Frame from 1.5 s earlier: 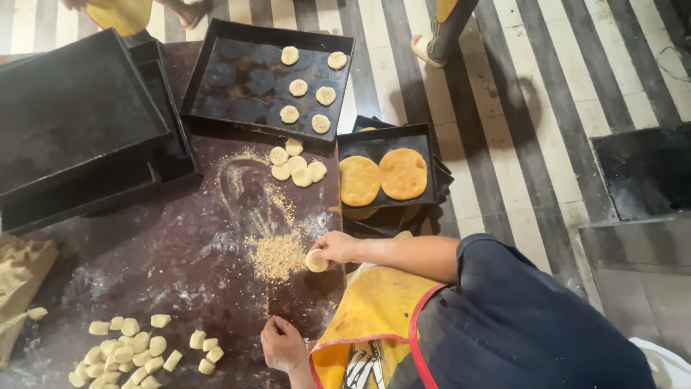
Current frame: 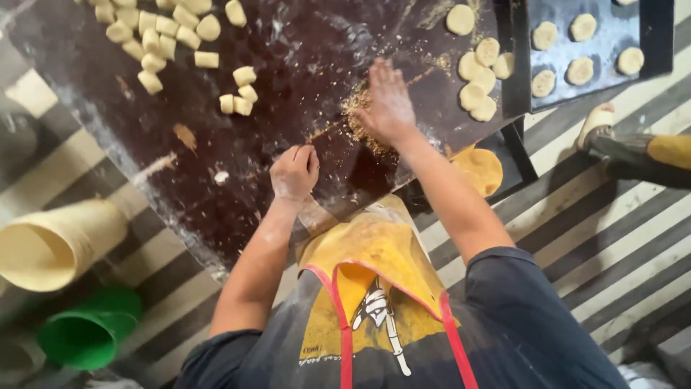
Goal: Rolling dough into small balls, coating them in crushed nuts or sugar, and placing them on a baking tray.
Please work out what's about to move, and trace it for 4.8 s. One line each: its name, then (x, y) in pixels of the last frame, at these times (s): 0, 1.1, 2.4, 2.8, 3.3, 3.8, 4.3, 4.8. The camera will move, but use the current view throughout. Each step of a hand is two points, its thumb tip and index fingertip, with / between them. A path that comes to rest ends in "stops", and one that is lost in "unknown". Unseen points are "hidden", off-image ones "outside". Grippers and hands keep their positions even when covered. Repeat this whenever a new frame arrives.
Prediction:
small dough piece: (227, 104) (227, 104) (236, 182) (279, 127) (252, 159) (248, 150) (239, 161) hidden
small dough piece: (244, 76) (244, 76) (321, 157) (391, 184) (392, 188) (388, 183) (400, 183) (391, 182)
small dough piece: (248, 94) (248, 94) (324, 171) (389, 196) (391, 207) (392, 202) (402, 203) (397, 198)
small dough piece: (242, 106) (242, 106) (321, 181) (377, 201) (382, 211) hidden hidden hidden
left hand: (313, 151)/(311, 148) (241, 137)/(221, 109) (233, 169)/(219, 151) (277, 114)/(270, 98) (253, 138)/(244, 124) (248, 87)/(215, 61) (245, 103)/(212, 79) (249, 113)/(222, 83)
right hand: (353, 106)/(376, 63) (336, 182)/(335, 148) (332, 134)/(306, 147) (400, 173)/(381, 168) (397, 188)/(388, 172) (394, 184)/(382, 174) (404, 183)/(396, 171) (400, 177)/(392, 169)

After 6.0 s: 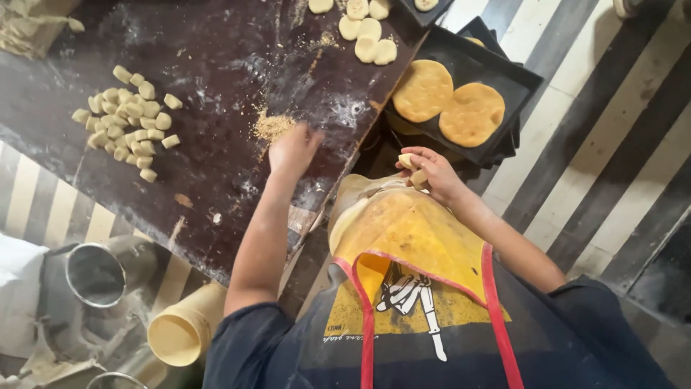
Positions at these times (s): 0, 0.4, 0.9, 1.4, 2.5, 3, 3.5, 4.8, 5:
small dough piece: (407, 161) (410, 162) (335, 149) (309, 147) (288, 179) (333, 179) (364, 154) (391, 70) (391, 70)
small dough piece: (418, 177) (419, 181) (400, 181) (402, 174) (403, 174) hidden hidden (306, 140) (297, 153)
small dough piece: hidden hidden hidden (399, 186) (410, 188) hidden hidden (395, 172) (395, 170)
left hand: (323, 135)/(308, 138) (395, 153)/(391, 140) (347, 153)/(332, 134) (317, 149)/(308, 136) (292, 142)/(253, 126) (331, 140)/(299, 115) (342, 146)/(338, 133) (311, 140)/(300, 128) (304, 153)/(292, 141)
right hand: (413, 156)/(404, 151) (413, 161)/(409, 155) (392, 166)/(385, 162) (405, 172)/(399, 158) (405, 169)/(398, 162) (372, 174)/(369, 173) (366, 153)/(363, 155) (393, 161)/(388, 160) (393, 163)/(388, 160)

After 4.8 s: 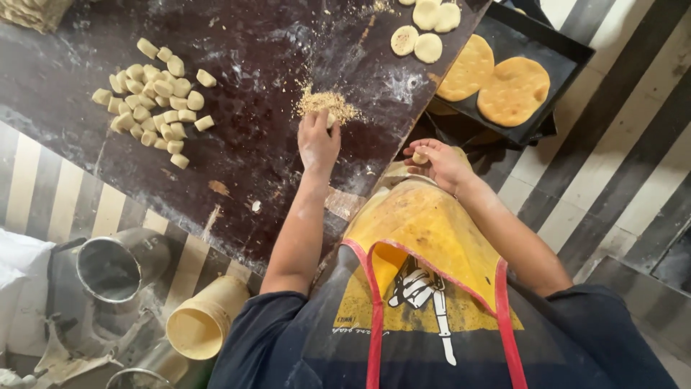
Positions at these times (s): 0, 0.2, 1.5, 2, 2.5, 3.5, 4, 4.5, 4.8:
small dough piece: (328, 119) (318, 133) (318, 148) (322, 150) (319, 142) (315, 141) (328, 148) stops
left hand: (333, 120)/(323, 107) (325, 133)/(313, 120) (343, 169)/(315, 139) (347, 170)/(321, 140) (346, 169)/(323, 136) (321, 148)/(311, 146) (317, 148)/(311, 137) (340, 106)/(308, 81) (330, 103)/(298, 81)
right hand: (419, 145)/(413, 144) (419, 147)/(413, 143) (421, 149)/(417, 145) (422, 149)/(417, 144) (423, 148)/(418, 143) (422, 148)/(417, 145) (420, 149)/(416, 145) (419, 148)/(415, 145) (431, 149)/(426, 146)

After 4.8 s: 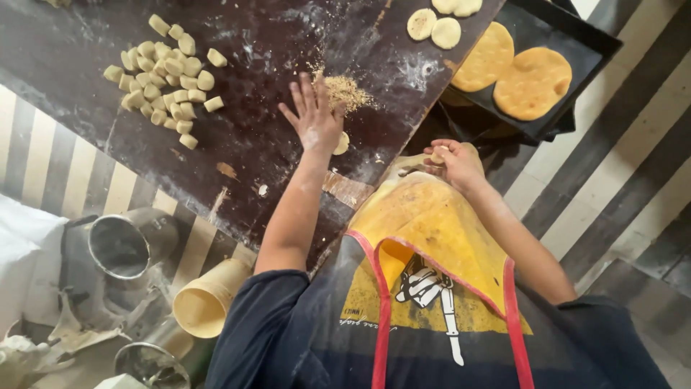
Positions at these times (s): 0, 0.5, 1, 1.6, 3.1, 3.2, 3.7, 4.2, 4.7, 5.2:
small dough piece: (339, 143) (342, 142) (385, 68) (405, 34) stops
small dough piece: (438, 155) (437, 156) (438, 156) (399, 124) (325, 147) (325, 147) (401, 150) (387, 14) stops
small dough piece: (214, 104) (214, 104) (214, 104) (214, 104) (214, 104) (214, 104) (214, 104) (190, 119) (206, 128) (210, 129)
small dough piece: (217, 57) (217, 57) (217, 57) (217, 57) (217, 57) (217, 57) (217, 57) (217, 57) (217, 57) (230, 95)
left hand: (337, 96)/(305, 72) (342, 145)/(330, 140) (385, 77)/(386, 61) (403, 130)/(399, 113) (301, 109)/(291, 101) (315, 131)/(304, 123) (390, 143)/(385, 134) (245, 109)/(206, 108) (258, 123)/(235, 126) (255, 123)/(238, 126)
right hand: (438, 146)/(434, 143) (436, 149)/(432, 145) (439, 145)/(433, 145) (420, 143)/(416, 125) (444, 151)/(441, 143) (447, 149)/(444, 141) (404, 134)/(394, 136) (394, 57)/(395, 47) (254, 102)/(240, 80) (241, 103)/(227, 90)

